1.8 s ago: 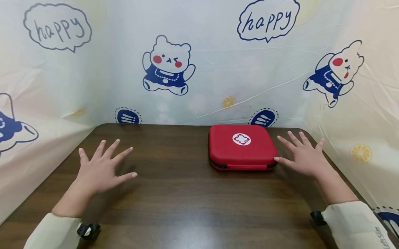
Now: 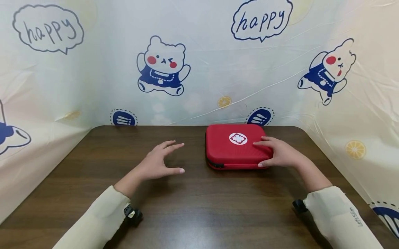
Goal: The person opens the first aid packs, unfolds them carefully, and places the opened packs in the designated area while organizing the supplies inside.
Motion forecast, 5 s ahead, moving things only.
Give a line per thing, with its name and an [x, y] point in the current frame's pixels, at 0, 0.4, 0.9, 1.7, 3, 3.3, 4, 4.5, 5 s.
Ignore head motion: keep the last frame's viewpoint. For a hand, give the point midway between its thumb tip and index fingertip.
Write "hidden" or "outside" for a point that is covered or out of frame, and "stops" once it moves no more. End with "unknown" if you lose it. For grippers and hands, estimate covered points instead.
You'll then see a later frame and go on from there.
left hand: [178, 157] [192, 162] [199, 165] [211, 167] [211, 172] [212, 174] [206, 171] [197, 164] [196, 155]

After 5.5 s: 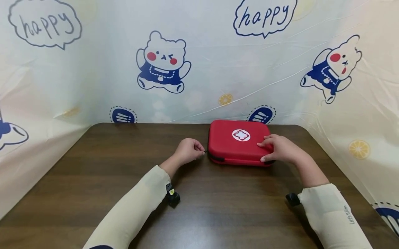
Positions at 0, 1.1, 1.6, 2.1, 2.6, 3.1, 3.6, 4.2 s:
left hand: [198, 153] [206, 167] [199, 156] [193, 146] [192, 149] [193, 157] [196, 164] [193, 158]
right hand: [255, 152] [241, 156] [244, 157] [244, 157] [247, 153] [253, 149] [251, 146] unknown

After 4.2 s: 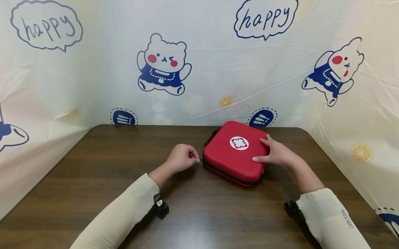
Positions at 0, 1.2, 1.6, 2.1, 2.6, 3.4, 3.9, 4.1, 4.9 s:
red zippered first aid case: [238, 152] [234, 154] [234, 153] [233, 155] [233, 156] [232, 158] [229, 154] stops
left hand: [192, 161] [194, 151] [194, 159] [198, 168] [191, 158] [184, 145] [181, 148] [180, 152] [185, 167]

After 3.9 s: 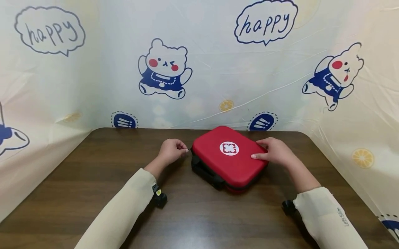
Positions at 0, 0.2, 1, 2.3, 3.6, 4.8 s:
left hand: [181, 151] [180, 155] [185, 171] [183, 156] [176, 149] [174, 159]

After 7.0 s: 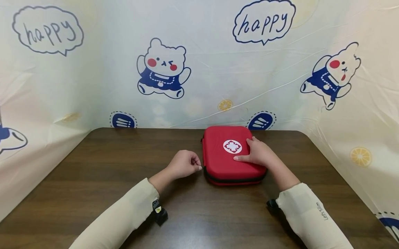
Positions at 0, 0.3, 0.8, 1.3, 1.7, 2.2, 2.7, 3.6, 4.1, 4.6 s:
red zippered first aid case: [234, 156] [234, 155] [234, 156] [234, 155] [234, 156] [234, 155] [234, 155] [233, 152] [229, 149] [226, 150]
left hand: [194, 169] [194, 168] [203, 161] [222, 167] [224, 172] [224, 172] [223, 170] [222, 167] [212, 160] [204, 151]
right hand: [236, 148] [238, 148] [255, 153] [259, 167] [257, 168] [257, 168] [257, 166] [259, 154] [254, 163] [254, 164]

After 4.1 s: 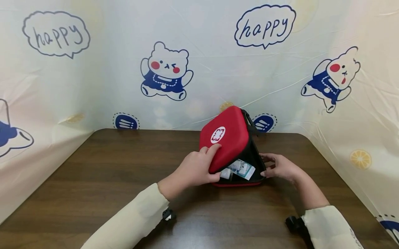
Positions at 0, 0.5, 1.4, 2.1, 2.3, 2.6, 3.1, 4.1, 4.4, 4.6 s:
red zippered first aid case: [231, 150] [227, 151] [212, 155] [206, 157] stops
left hand: [214, 161] [205, 152] [164, 139] [144, 158] [143, 161] [143, 166] [143, 163] [176, 160] [187, 162] [193, 163]

